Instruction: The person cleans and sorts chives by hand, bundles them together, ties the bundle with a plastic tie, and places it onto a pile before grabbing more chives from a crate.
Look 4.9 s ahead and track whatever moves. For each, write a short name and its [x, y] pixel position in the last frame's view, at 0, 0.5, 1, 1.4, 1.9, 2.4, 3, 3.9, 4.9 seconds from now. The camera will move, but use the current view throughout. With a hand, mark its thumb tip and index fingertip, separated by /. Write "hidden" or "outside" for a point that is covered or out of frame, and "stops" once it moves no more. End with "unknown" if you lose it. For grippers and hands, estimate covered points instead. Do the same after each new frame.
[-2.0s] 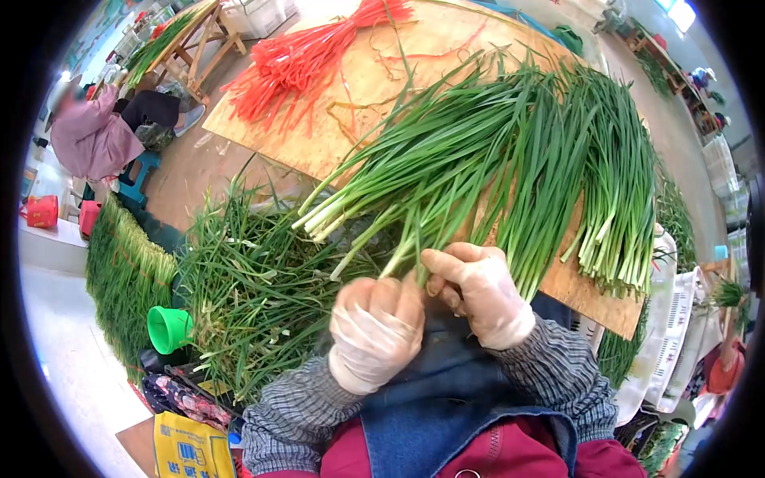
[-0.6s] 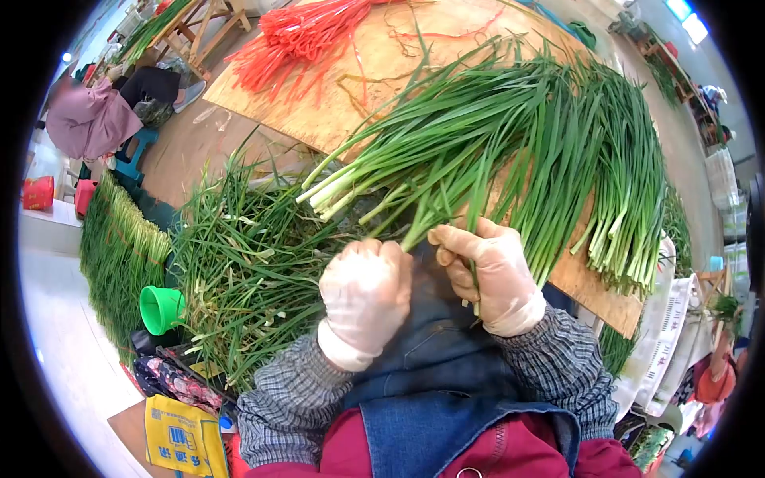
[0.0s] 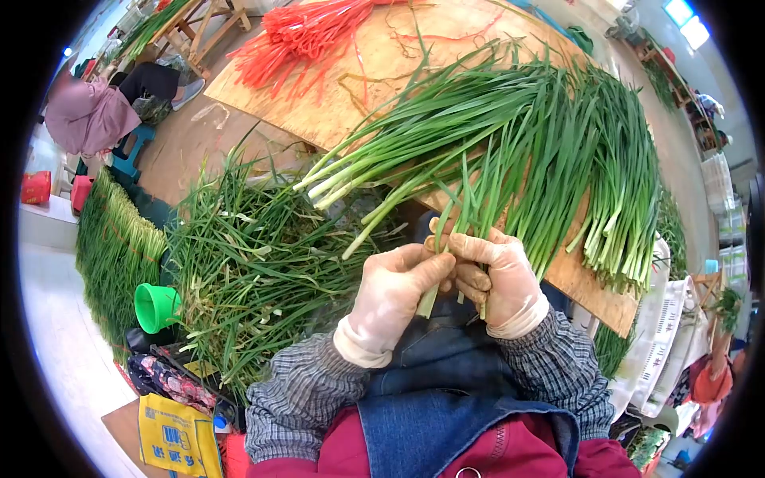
handful of chive stalks: [478, 201] [497, 199] [487, 196] [490, 191] [496, 193] [519, 185] [567, 179] hidden hidden
left hand: [447, 257]/[451, 261] [405, 257]/[414, 263] [459, 254]/[455, 252] [462, 238]/[453, 234] [453, 234]/[458, 238] [225, 323]/[217, 315] [257, 325]/[255, 321] [435, 237]/[435, 242] [410, 251]/[409, 256]
right hand: [456, 236]/[449, 231] [468, 227]/[463, 225] [459, 226]/[457, 232] [469, 220]/[464, 233] [474, 222]/[467, 230] [513, 210]/[491, 213] [571, 206]/[543, 199] [468, 252]/[453, 261] [450, 249]/[445, 266]

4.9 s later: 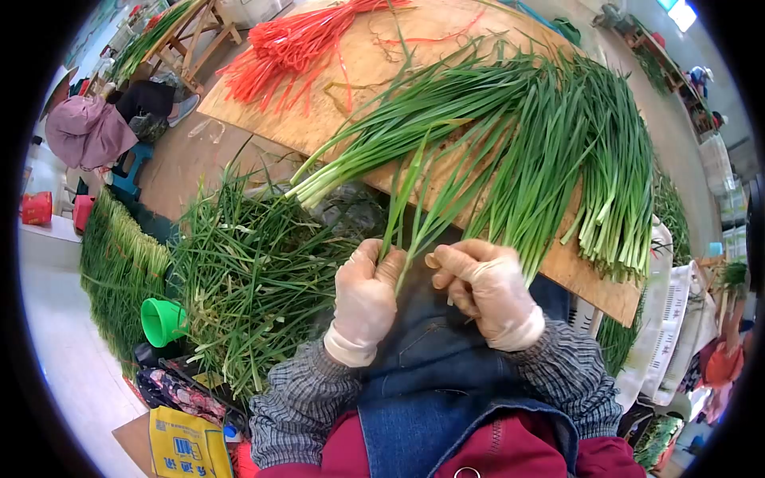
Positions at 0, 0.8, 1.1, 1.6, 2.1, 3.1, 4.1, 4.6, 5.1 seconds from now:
left hand: [399, 252]/[400, 257] [270, 239]/[250, 216] [356, 242]/[352, 229] [372, 222]/[358, 217] [318, 197]/[335, 192] [411, 289]/[417, 262] [350, 218]/[333, 208] [404, 249]/[398, 225] [431, 244]/[433, 203]
right hand: [437, 247]/[434, 264] [514, 227]/[505, 226] [480, 236]/[466, 238] [447, 233]/[436, 235] [433, 212]/[416, 218] [458, 273]/[451, 290] unknown

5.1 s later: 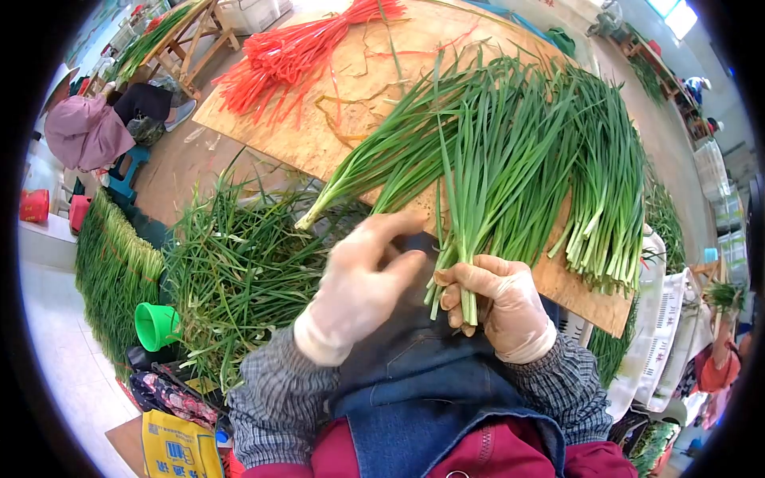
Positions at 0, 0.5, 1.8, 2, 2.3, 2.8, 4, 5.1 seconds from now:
small bunch of chives: [392, 143] [392, 143] [392, 143] [392, 143] [398, 140] [462, 187] [450, 197] [467, 196]
left hand: [413, 260]/[417, 220] [267, 134]/[283, 127] [190, 295]/[197, 295] [259, 262]/[248, 256] [334, 217]/[338, 218] [404, 274]/[409, 262] [420, 260]/[423, 252] [238, 293]/[252, 289]
right hand: [461, 265]/[445, 279] [519, 271]/[501, 275] [482, 203]/[472, 208] [478, 210]/[462, 218] [442, 220]/[438, 224] [458, 239]/[443, 245] [438, 241]/[439, 244] [455, 231]/[435, 238]

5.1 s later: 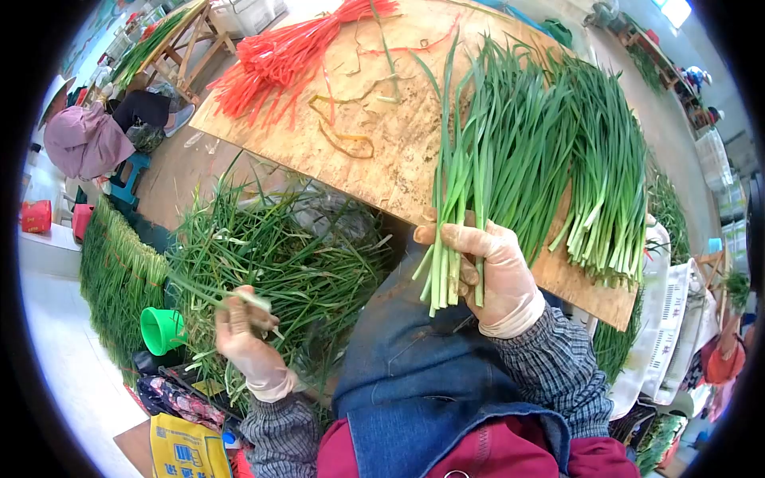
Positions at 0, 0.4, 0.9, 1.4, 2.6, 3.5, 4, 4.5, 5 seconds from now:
large bunch of green chives: [522, 161] [522, 161] [522, 161] [522, 161] [522, 161] [527, 181] [539, 189] [617, 152] [555, 128]
small bunch of chives: [458, 191] [455, 186] [448, 174] [458, 175] hidden hidden hidden hidden hidden
left hand: [237, 295]/[251, 291] [443, 295]/[431, 289] [441, 248]/[428, 251] [453, 246]/[446, 246] [264, 323]/[263, 329] [483, 253]/[469, 257] [482, 343]/[484, 304] [454, 258]/[462, 228] [316, 88]/[306, 86]
right hand: [448, 227]/[428, 235] [446, 224]/[423, 234] [445, 224]/[434, 230] [462, 222]/[456, 226] [557, 248]/[535, 240] [518, 254]/[504, 262] [474, 295]/[467, 282] [574, 265]/[567, 270] [546, 272]/[540, 258]

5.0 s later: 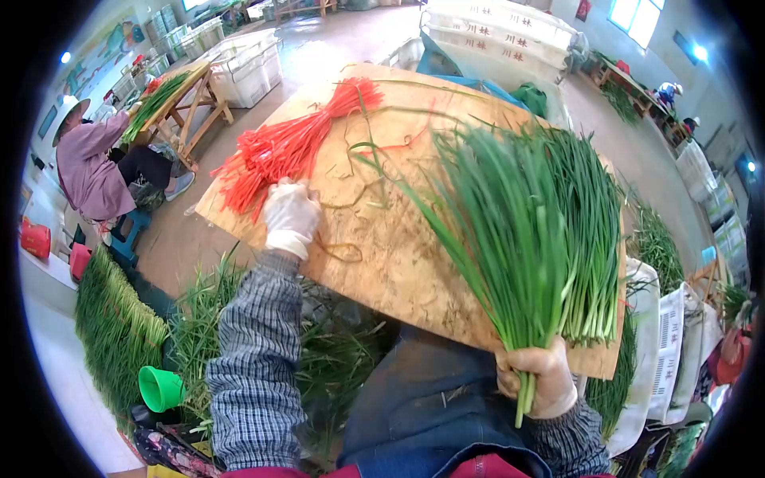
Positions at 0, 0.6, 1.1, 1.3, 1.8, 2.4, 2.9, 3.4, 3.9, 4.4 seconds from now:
large bunch of green chives: [512, 251] [423, 252] [393, 275] [492, 252] [399, 272] [309, 292] [485, 231] [469, 246] [405, 307] [413, 305]
single red plastic tie: [400, 143] [400, 143] [246, 205] [282, 171] [239, 192] [57, 181] [355, 16] [322, 152] stops
left hand: [313, 193]/[303, 190] [277, 168]/[273, 163] [210, 210]/[211, 205] [240, 206]/[232, 205] [199, 245]/[201, 252] [48, 269]/[54, 264] [299, 34]/[286, 34] [441, 314]/[434, 308] [403, 372]/[399, 354] [411, 392]/[382, 325]
right hand: [511, 358]/[507, 347] [453, 389]/[450, 370] [474, 416]/[468, 392] [522, 399]/[512, 354] [427, 378]/[426, 359] [414, 432]/[396, 390] [469, 331]/[465, 328] [433, 346]/[427, 343] [351, 435]/[336, 423] [392, 329]/[384, 307]

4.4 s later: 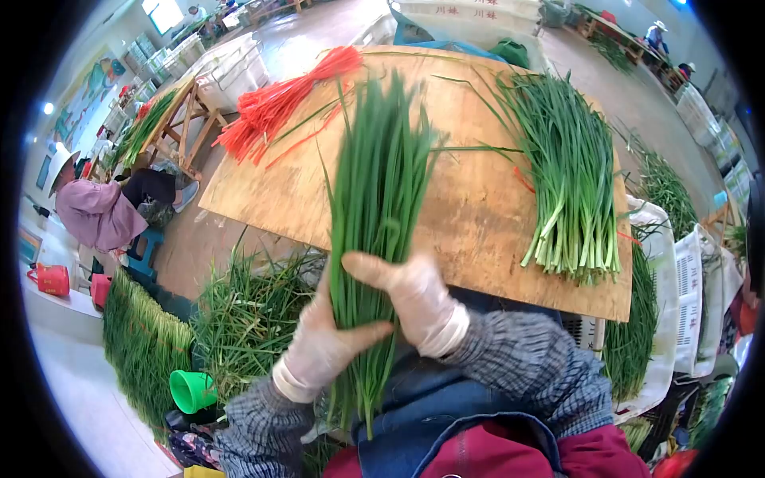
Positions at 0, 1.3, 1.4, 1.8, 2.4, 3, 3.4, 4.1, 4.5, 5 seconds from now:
large bunch of green chives: [373, 233] [447, 73] [453, 75] [593, 138] [571, 190] [568, 186] [561, 178] stops
left hand: [389, 328]/[358, 266] [469, 136]/[458, 112] [472, 133]/[463, 113] [635, 47]/[606, 72] [593, 127]/[571, 147] [562, 143]/[564, 145] [571, 229]/[564, 214] [532, 182]/[536, 176] [292, 114]/[291, 114] [197, 217]/[190, 219]
right hand: [352, 256]/[350, 242] [435, 90]/[442, 60] [443, 84]/[441, 62] [596, 14]/[586, 19] [582, 118]/[584, 126] [564, 133]/[563, 122] [552, 151]/[553, 140] [542, 165]/[541, 155] [542, 166]/[535, 123] [543, 162]/[537, 125]

